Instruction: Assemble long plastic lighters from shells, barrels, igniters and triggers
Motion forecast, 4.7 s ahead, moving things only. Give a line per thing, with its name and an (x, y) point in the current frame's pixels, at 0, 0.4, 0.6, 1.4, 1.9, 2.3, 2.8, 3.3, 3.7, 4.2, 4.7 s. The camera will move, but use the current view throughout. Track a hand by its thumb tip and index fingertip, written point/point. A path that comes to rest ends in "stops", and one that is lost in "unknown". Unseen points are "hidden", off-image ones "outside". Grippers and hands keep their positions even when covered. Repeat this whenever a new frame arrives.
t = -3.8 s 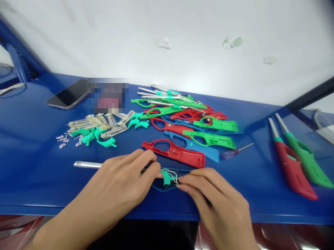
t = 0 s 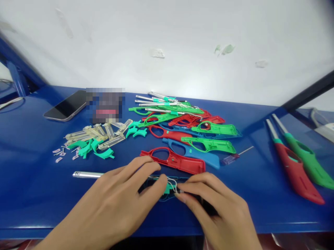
left hand: (157, 182)/(161, 185) (165, 187)/(170, 186) (164, 192)/(170, 189) (163, 190)/(167, 190) (158, 195)/(164, 193) (161, 196)/(164, 195) (160, 194)/(162, 197) (138, 182)/(159, 178) (127, 182)/(140, 181) (122, 177)/(144, 187) (120, 177)/(145, 186)
right hand: (181, 189)/(178, 191) (181, 187)/(180, 193) (181, 187)/(180, 195) (178, 193)/(176, 196) (186, 201)/(176, 191) (187, 207)/(175, 190) (188, 208)/(174, 190) (193, 215)/(177, 205) (195, 213)/(177, 203) (189, 204)/(175, 189) (188, 200)/(176, 189)

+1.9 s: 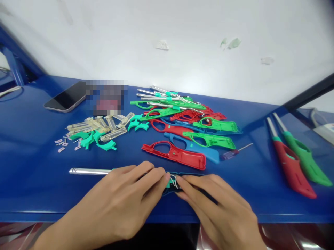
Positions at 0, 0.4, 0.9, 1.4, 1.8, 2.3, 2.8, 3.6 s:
left hand: (161, 184)/(165, 184) (164, 186)/(165, 186) (162, 183)/(162, 188) (140, 173)/(160, 170) (129, 173)/(141, 173) (124, 168)/(145, 178) (122, 168)/(146, 178) (121, 167)/(151, 173)
right hand: (186, 192)/(176, 183) (187, 197)/(175, 182) (188, 198)/(174, 182) (191, 206)/(176, 196) (194, 204)/(176, 195) (188, 196)/(175, 181) (188, 190)/(176, 181) (193, 192)/(178, 183)

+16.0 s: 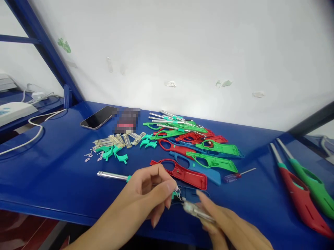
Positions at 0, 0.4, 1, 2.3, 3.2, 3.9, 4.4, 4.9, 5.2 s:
clear plastic fuel tank: hidden (196, 207) (193, 212) (194, 213) hidden hidden (220, 193) (209, 189) (210, 189)
left hand: (181, 188)/(168, 197) (186, 195)/(169, 206) (185, 200)/(169, 206) (185, 198)/(171, 205) (179, 193)/(168, 204) (182, 201)/(166, 210) (166, 177)/(173, 186) (169, 178)/(171, 190) (169, 185)/(174, 197)

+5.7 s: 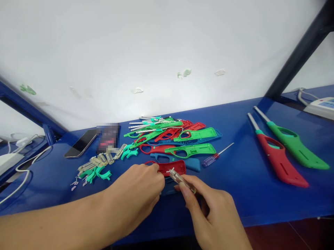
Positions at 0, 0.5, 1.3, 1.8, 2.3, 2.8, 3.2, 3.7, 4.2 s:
clear plastic fuel tank: (184, 183) (183, 184) (172, 185) (172, 187) (169, 188) (167, 189) stops
left hand: (148, 190)/(150, 196) (143, 173)/(143, 182) (147, 185)/(155, 182) (147, 189)/(154, 189) (146, 189)/(155, 189) (145, 193)/(154, 192) (149, 191)/(156, 190) (146, 191)/(155, 194) (147, 192)/(155, 195)
right hand: (184, 185)/(175, 181) (182, 188)/(174, 181) (173, 190)/(164, 185) (172, 185)/(166, 182) (171, 187)/(162, 184) (171, 189)/(161, 188) stops

